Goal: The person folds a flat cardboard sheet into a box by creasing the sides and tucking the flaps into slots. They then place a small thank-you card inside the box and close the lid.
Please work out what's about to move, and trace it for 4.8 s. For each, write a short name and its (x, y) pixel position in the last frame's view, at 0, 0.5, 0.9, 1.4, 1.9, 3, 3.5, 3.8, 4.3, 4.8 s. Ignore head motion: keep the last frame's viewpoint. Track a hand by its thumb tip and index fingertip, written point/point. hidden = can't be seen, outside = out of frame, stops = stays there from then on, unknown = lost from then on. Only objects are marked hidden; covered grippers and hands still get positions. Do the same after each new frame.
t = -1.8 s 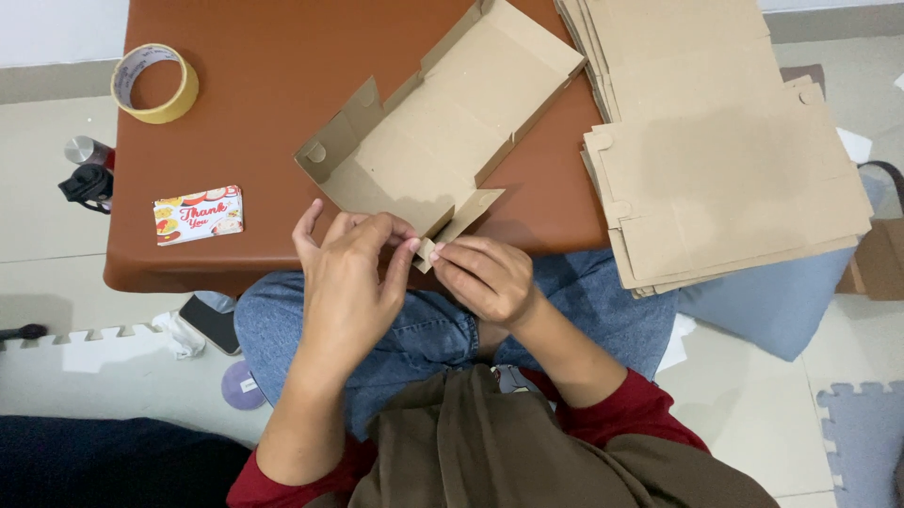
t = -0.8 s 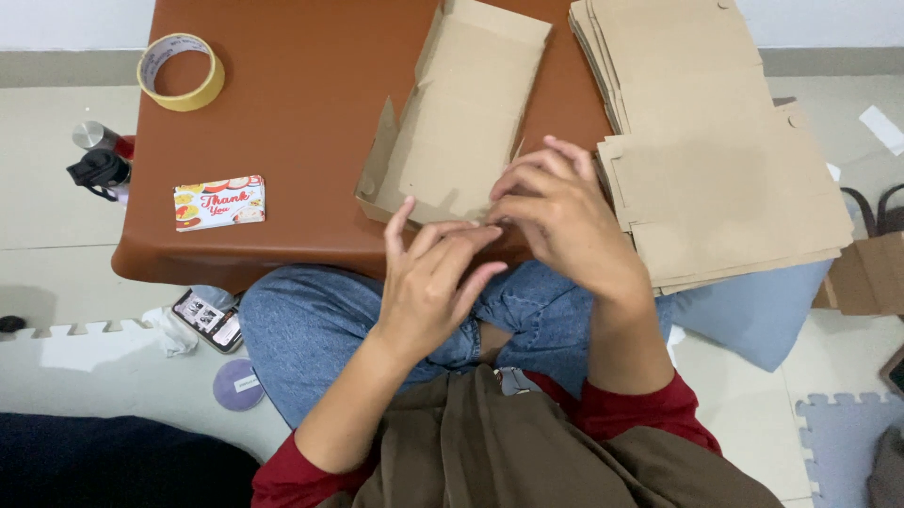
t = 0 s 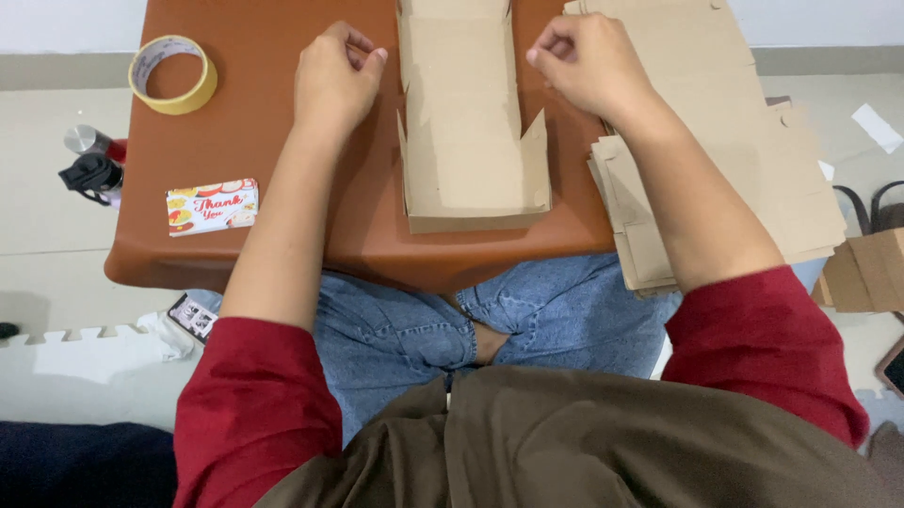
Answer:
brown cardboard box: (466, 120) (466, 117) (473, 108) (482, 112) (490, 144) (504, 143) (511, 145) (510, 148) (510, 150) (530, 159)
left hand: (376, 55)/(370, 57) (392, 37)/(388, 45) (390, 45)/(384, 46) (400, 67)/(387, 19) (412, 168)/(415, 116) (513, 222)/(496, 188) (510, 221)/(514, 226) (513, 227)/(515, 223) (514, 230)/(515, 231) (515, 226)/(517, 222)
right hand: (535, 53)/(536, 67) (518, 43)/(525, 37) (544, 38)/(550, 26) (568, 61)/(578, 31) (559, 153)/(547, 100) (528, 221)/(531, 217) (535, 218)/(539, 215) (527, 223)/(535, 220) (525, 225)/(535, 228) (521, 227)/(532, 234)

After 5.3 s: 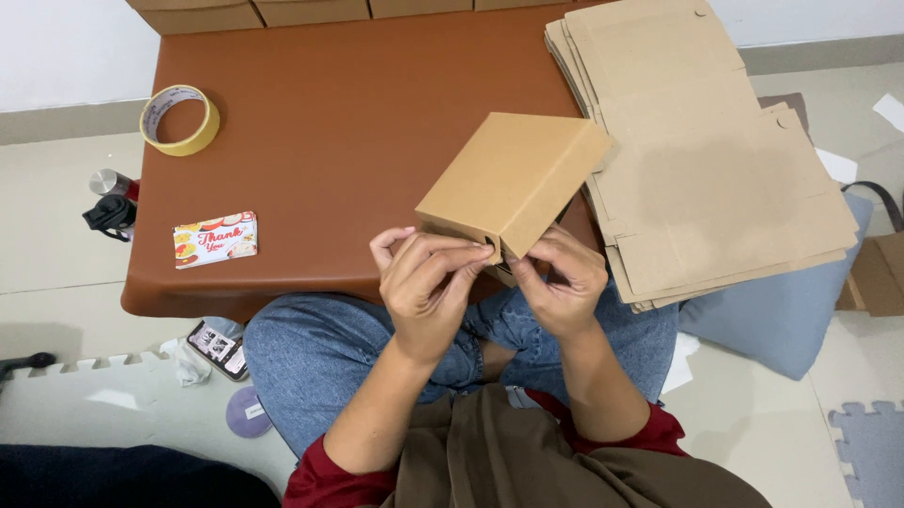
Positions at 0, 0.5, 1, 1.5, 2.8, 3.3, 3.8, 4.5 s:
brown cardboard box: (510, 183) (521, 186) (531, 179) (533, 181) (517, 176) stops
left hand: (492, 249)/(491, 255) (492, 253)/(493, 252) (500, 250)/(495, 223) (485, 244)/(496, 245) (487, 228)/(499, 203) (493, 231)/(491, 209) (487, 238)/(483, 250) (478, 236)/(474, 245)
right hand: (502, 246)/(504, 249) (508, 251)/(513, 252) (519, 239)/(523, 239) (511, 241)/(514, 247) (513, 227)/(513, 228) (502, 234)/(509, 235) (503, 239)/(512, 239) (496, 231)/(504, 240)

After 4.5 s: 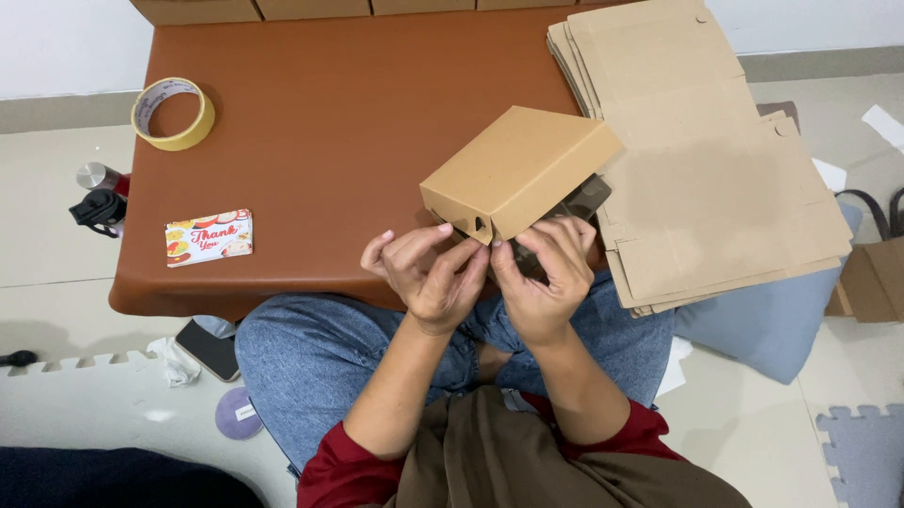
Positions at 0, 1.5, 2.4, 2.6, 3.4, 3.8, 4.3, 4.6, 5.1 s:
brown cardboard box: (520, 181) (436, 212) (447, 196) (447, 197) (448, 195) (446, 195) (446, 193) (445, 193) (447, 181)
left hand: (480, 236)/(476, 245) (362, 161)/(343, 118) (496, 220)/(487, 230) (494, 218)/(486, 233) (493, 219)/(487, 233) (484, 220)/(489, 230) (476, 220)/(482, 226) (478, 215)/(481, 215) (481, 195)/(474, 173)
right hand: (500, 231)/(506, 241) (499, 203)/(521, 175) (504, 213)/(513, 208) (505, 211)/(514, 208) (506, 211)/(513, 206) (511, 206)/(507, 206) (509, 206)/(507, 208) (509, 203)/(509, 205) (518, 192)/(530, 202)

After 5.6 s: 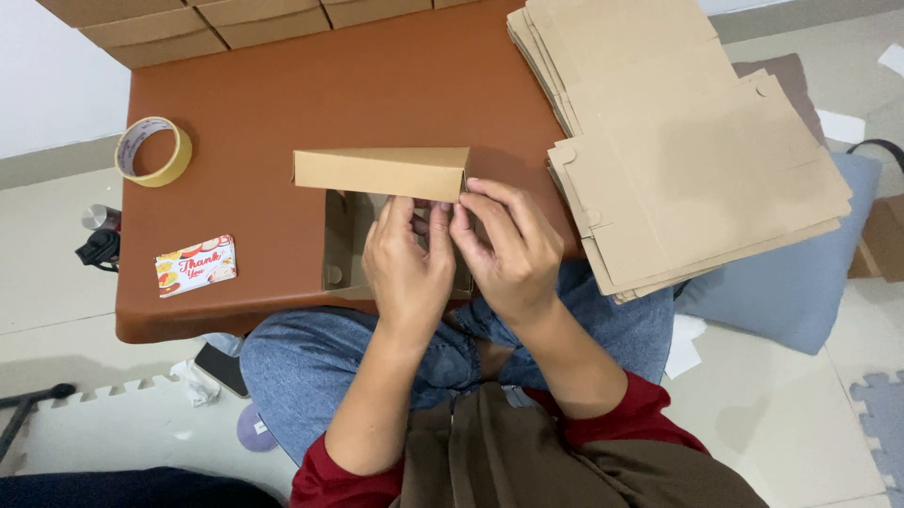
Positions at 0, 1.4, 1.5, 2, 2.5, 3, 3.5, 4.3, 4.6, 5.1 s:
brown cardboard box: (384, 195) (428, 210) (429, 211) (434, 212) (437, 208) (431, 210) (430, 210) (425, 230) (434, 226) (471, 228)
left hand: (444, 203)/(435, 208) (404, 113)/(416, 99) (408, 126)/(413, 104) (411, 111)/(412, 106) (415, 109)/(419, 93) (407, 97)/(427, 101) (410, 104)/(422, 101) (403, 98)/(415, 102) (418, 104)/(421, 101) (447, 93)/(452, 46)
right hand: (462, 197)/(463, 201) (419, 128)/(422, 123) (421, 122)/(424, 119) (422, 120)/(433, 129) (431, 105)/(428, 103) (432, 105)/(429, 103) (432, 108)/(432, 112) (412, 137)/(432, 152) (426, 140)/(433, 140) (491, 99)/(470, 75)

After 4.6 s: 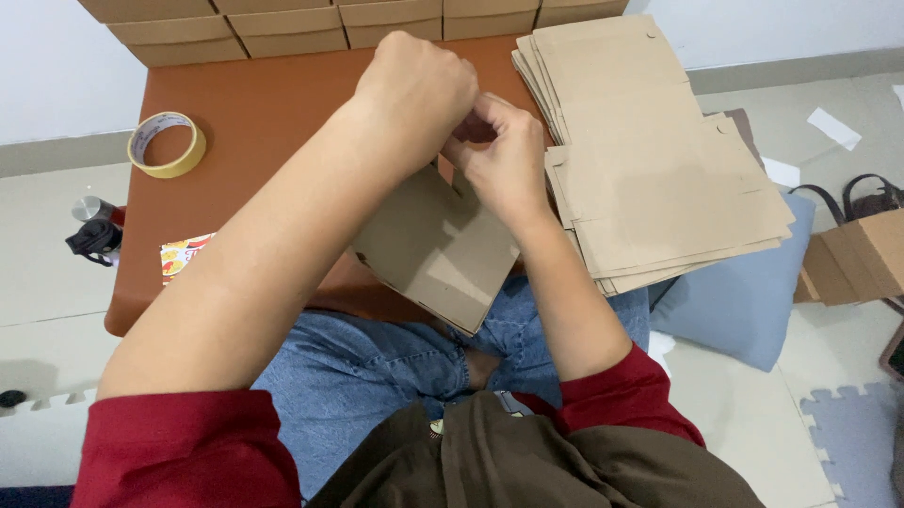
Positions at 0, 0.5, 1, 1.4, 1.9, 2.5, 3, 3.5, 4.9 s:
brown cardboard box: (435, 229) (472, 230) (436, 197) (418, 156) (429, 159) (429, 159) (429, 159) (429, 159) (418, 132)
thank-you card: (181, 257) (181, 257) (181, 257) (181, 257) (181, 257) (189, 256) (169, 229) (416, 205) (421, 209)
left hand: (434, 112)/(437, 109) (489, 86)/(495, 49) (344, 165)/(344, 104) (355, 118)/(315, 49) (187, 266)/(180, 242) (183, 281)/(167, 242) (141, 243)/(145, 237) (382, 186)/(382, 199) (333, 81)/(341, 79)
right hand: (446, 139)/(454, 138) (505, 108)/(489, 85) (490, 137)/(476, 90) (506, 91)/(485, 69) (284, 250)/(266, 238) (212, 270)/(193, 237) (204, 235)/(193, 229) (444, 210)/(437, 207) (471, 68)/(481, 62)

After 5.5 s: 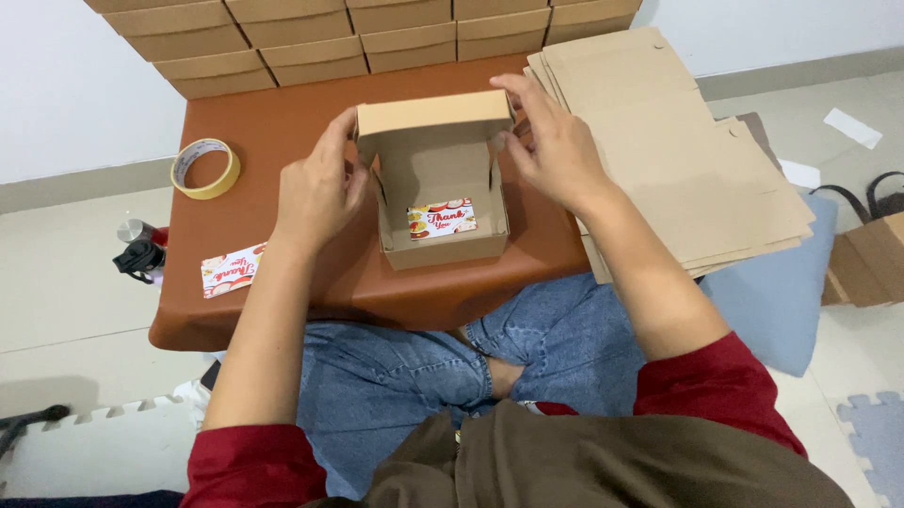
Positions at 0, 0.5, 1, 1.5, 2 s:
brown cardboard box: (439, 176) (444, 204) stops
left hand: (358, 167)/(358, 114) (369, 211)/(385, 170) (386, 267)/(396, 221) (392, 266)/(389, 233) (408, 267)/(393, 239)
right hand: (514, 139)/(496, 86) (530, 202)/(497, 166) (512, 247)/(498, 188) (506, 235)/(492, 204) (495, 254)/(489, 210)

